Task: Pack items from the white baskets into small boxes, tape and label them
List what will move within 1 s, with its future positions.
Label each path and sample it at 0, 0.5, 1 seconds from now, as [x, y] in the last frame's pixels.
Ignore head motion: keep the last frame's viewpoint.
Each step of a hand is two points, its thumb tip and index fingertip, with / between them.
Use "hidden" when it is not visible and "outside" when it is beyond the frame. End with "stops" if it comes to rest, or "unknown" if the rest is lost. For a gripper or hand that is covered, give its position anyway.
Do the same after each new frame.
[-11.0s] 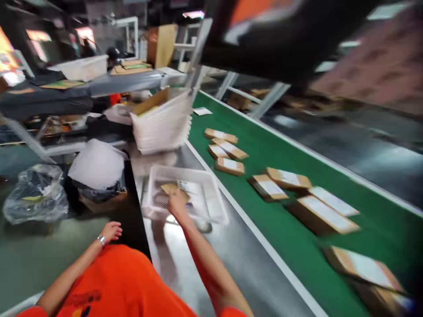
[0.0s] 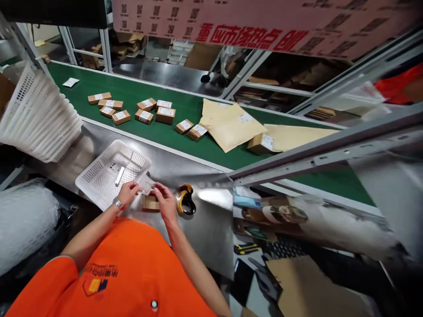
small bubble wrap piece: [145, 183] [156, 188] [174, 185]
left hand: [141, 186]/[138, 191] [157, 194]/[150, 198] [145, 181]/[142, 185]

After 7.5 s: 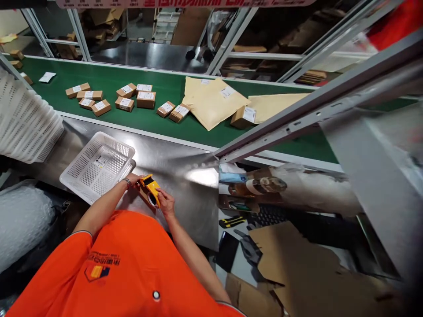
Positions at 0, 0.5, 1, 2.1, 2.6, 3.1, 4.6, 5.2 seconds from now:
yellow tape dispenser: [151, 189] [157, 199] [156, 198] [192, 193] stops
white shipping label: [101, 161] [101, 161] [101, 161] [101, 161] [101, 161] hidden [134, 193] [151, 198]
left hand: [145, 175]/[142, 183] [140, 181]/[138, 187] [142, 183]/[140, 188] stops
right hand: [158, 192]/[153, 190] [153, 204]/[154, 195] [155, 205]/[155, 198] [181, 197]/[189, 192] [155, 198]/[162, 192] [147, 189]/[163, 186] unknown

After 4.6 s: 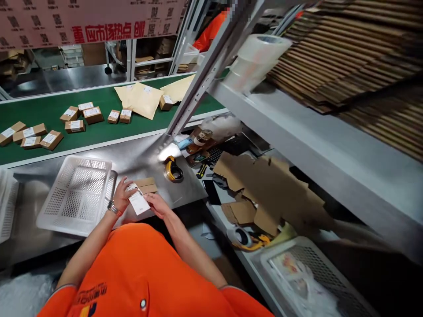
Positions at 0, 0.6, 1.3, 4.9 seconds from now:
white shipping label: [138, 202] [155, 195] [166, 199] [146, 190]
left hand: [131, 194]/[137, 191] [159, 204]/[156, 204] [169, 206]/[166, 206] [146, 192]/[148, 189]

